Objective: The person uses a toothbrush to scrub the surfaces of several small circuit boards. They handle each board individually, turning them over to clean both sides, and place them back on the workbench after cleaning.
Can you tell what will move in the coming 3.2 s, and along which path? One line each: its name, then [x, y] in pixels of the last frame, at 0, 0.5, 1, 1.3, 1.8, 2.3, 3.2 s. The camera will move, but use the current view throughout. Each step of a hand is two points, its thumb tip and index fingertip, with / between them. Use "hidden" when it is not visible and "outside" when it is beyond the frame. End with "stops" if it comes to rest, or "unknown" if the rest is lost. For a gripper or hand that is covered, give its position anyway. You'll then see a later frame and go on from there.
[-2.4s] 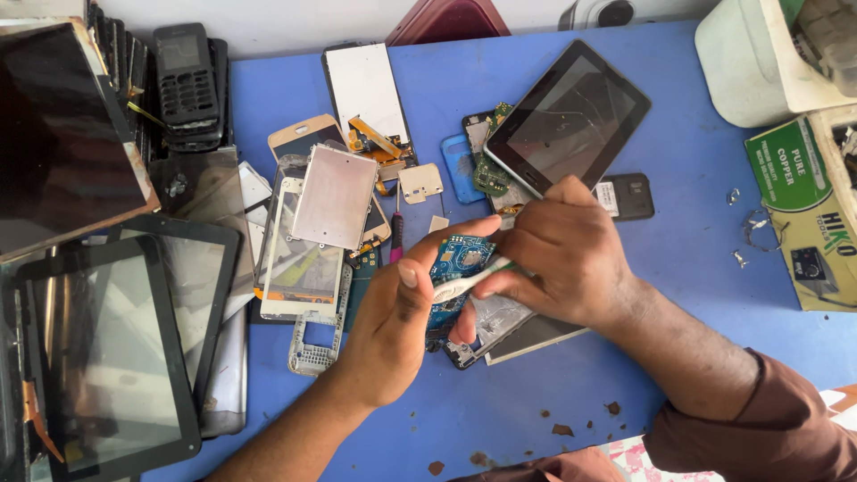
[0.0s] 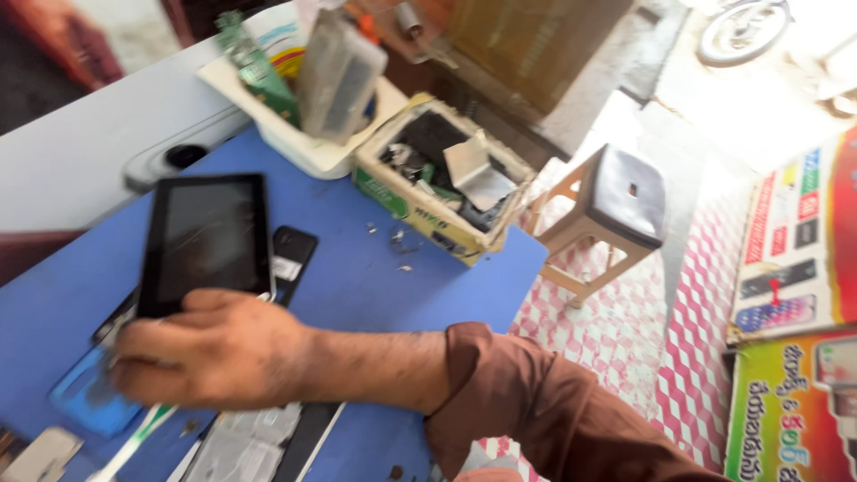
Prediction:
white and green toothbrush: [145, 428] [239, 388] [180, 435] [132, 473] outside [150, 426] outside
right hand: [154, 371]/[130, 377] [218, 477]/[192, 462] outside/[140, 460] [140, 481]/[140, 441] outside/[154, 464] [110, 471]/[169, 411] outside/[161, 450]

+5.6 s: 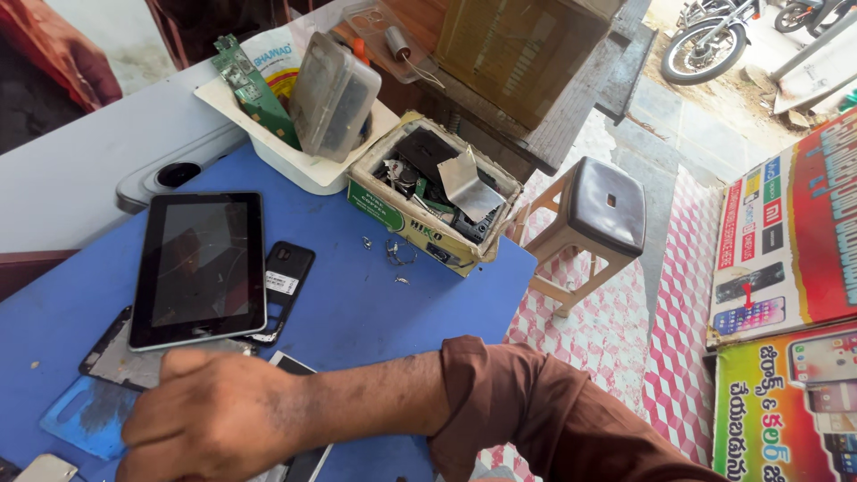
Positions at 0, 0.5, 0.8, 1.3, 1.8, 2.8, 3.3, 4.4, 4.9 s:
white and green toothbrush: hidden hidden [183, 408] outside outside outside outside outside [127, 469]
right hand: outside/[150, 470] [141, 472]/[130, 461] outside outside/[121, 481] outside outside outside/[149, 478] outside/[157, 465] outside/[162, 439]

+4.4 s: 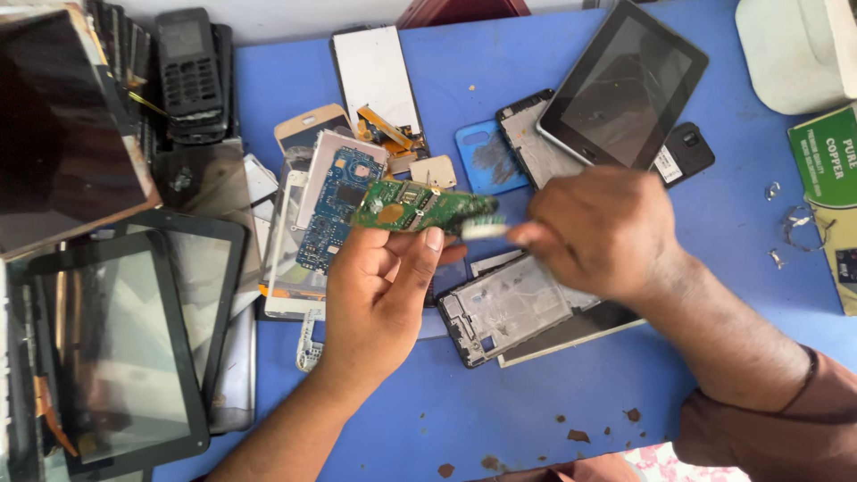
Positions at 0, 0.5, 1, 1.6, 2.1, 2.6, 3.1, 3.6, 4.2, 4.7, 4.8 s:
white and green toothbrush: [520, 230] [536, 213] [509, 295] [532, 373] [527, 363] [515, 356] [552, 316] [553, 303] [537, 331] [549, 321] [557, 299]
green circuit board with white keypad sheet: [426, 209] [410, 221] [347, 229] [407, 274] [420, 252] [440, 245] [446, 236] [444, 240] [434, 232] [429, 224] [426, 218]
left hand: [435, 236]/[438, 213] [427, 234]/[453, 222] [370, 251]/[368, 271] [404, 278]/[427, 317] [403, 257]/[466, 244] [420, 241]/[458, 215] [422, 228]/[471, 226] [421, 226]/[474, 227] [416, 223]/[452, 205] [420, 230]/[444, 197] [422, 229]/[433, 182]
right hand: [499, 234]/[544, 227] [517, 220]/[561, 212] [496, 318]/[522, 269] [485, 323]/[470, 321] [493, 310]/[475, 294] [481, 301]/[484, 288] [484, 280]/[484, 270] [485, 269]/[485, 266] [457, 306]/[468, 279] [461, 296]/[488, 267] [468, 301]/[501, 252]

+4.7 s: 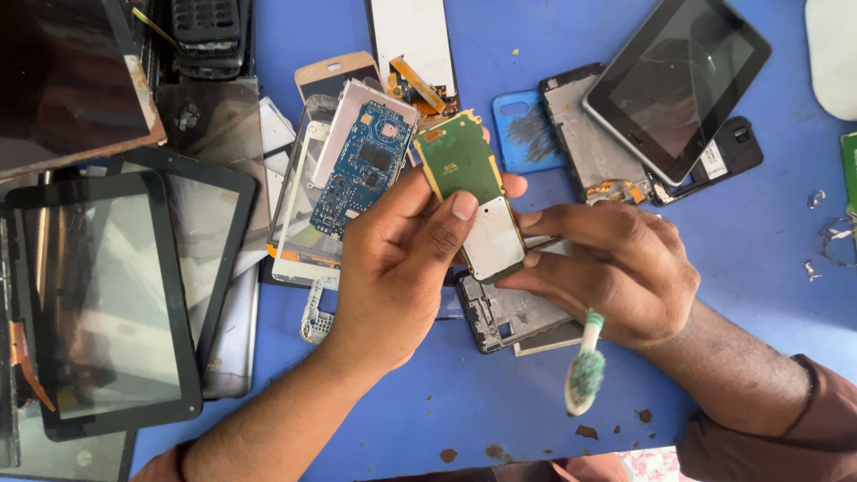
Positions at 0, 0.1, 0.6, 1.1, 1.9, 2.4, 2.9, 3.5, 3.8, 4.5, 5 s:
white and green toothbrush: [595, 319] [610, 296] [598, 254] [607, 253] [609, 280] [625, 311] [637, 327] [643, 334] [647, 328] [646, 261] [648, 247]
green circuit board with white keypad sheet: [470, 197] [468, 190] [488, 202] [477, 209] [482, 224] [468, 253] [474, 269] [473, 277] [474, 278] [493, 248] [482, 219]
left hand: [461, 203]/[489, 167] [464, 202]/[479, 149] [488, 219]/[492, 177] [503, 233]/[497, 213] [508, 245]/[495, 217] [512, 262]/[494, 237] [517, 280]/[502, 258] [516, 281]/[497, 264] [521, 283]/[495, 266] [530, 256]/[500, 254] [521, 247]/[514, 229]
right hand: [492, 281]/[533, 253] [503, 288]/[552, 237] [532, 220]/[553, 213] [542, 222]/[541, 218] [539, 239]/[545, 220] [557, 240]/[559, 225] [559, 257]/[564, 249] [562, 265]/[565, 258] [565, 266]/[561, 254] [558, 239]/[563, 231] [567, 238]/[552, 206]

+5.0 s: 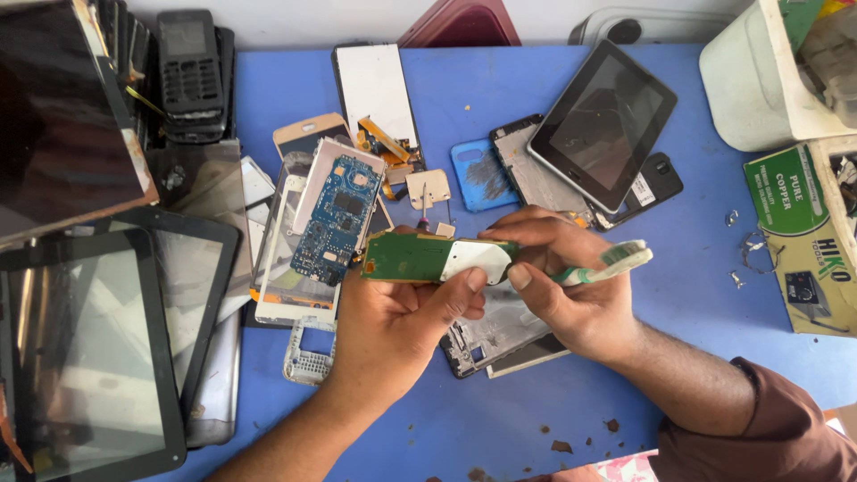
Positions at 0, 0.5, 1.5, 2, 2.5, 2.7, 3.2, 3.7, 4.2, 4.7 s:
white and green toothbrush: [583, 274] [586, 282] [579, 282] [433, 317] [445, 322] [578, 309] [595, 282] [593, 271] [589, 268] [582, 264]
green circuit board with white keypad sheet: [441, 260] [440, 262] [438, 265] [389, 278] [342, 290] [431, 273] [446, 290] stops
left hand: [475, 282]/[468, 267] [473, 282]/[450, 250] [480, 287]/[467, 273] [424, 274]/[408, 264] [413, 270]/[396, 254] [451, 287]/[433, 270] [482, 293]/[460, 300] [490, 294]/[460, 303] [491, 297]/[461, 309] [487, 294]/[463, 299]
right hand: [516, 272]/[501, 245] [517, 272]/[506, 257] [508, 278]/[509, 261] [418, 329]/[406, 290] [423, 307]/[419, 275] [515, 276]/[512, 250] [518, 280]/[506, 262] [515, 282]/[505, 268] stops

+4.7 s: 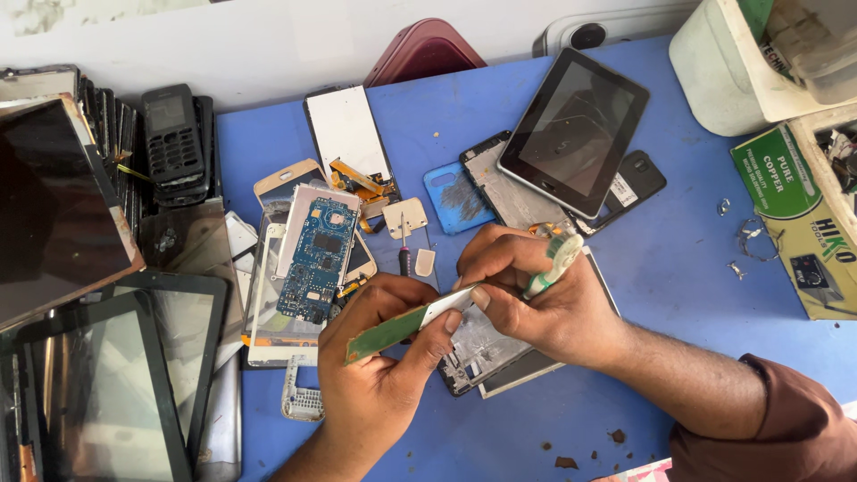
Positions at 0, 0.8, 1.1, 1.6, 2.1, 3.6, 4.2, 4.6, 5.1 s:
white and green toothbrush: [545, 277] [547, 275] [545, 274] [542, 278] [544, 273] [543, 278] [537, 346] [497, 350] [480, 276]
green circuit board with white keypad sheet: [415, 321] [417, 322] [418, 323] [421, 325] [423, 325] [411, 309] [399, 286] [394, 264] [406, 260]
left hand: [453, 316]/[431, 323] [453, 316]/[432, 320] [454, 317]/[433, 323] [456, 316]/[435, 323] [457, 316]/[437, 320] [449, 313]/[439, 312] [424, 297]/[408, 268] [387, 274]/[417, 243] [412, 280]/[414, 242]
right hand: [477, 301]/[469, 290] [478, 299]/[469, 290] [476, 301]/[471, 290] [478, 298]/[472, 290] [477, 300]/[474, 293] [484, 287]/[462, 283] [475, 297]/[458, 281] [443, 323]/[451, 302] [477, 285]/[477, 274]

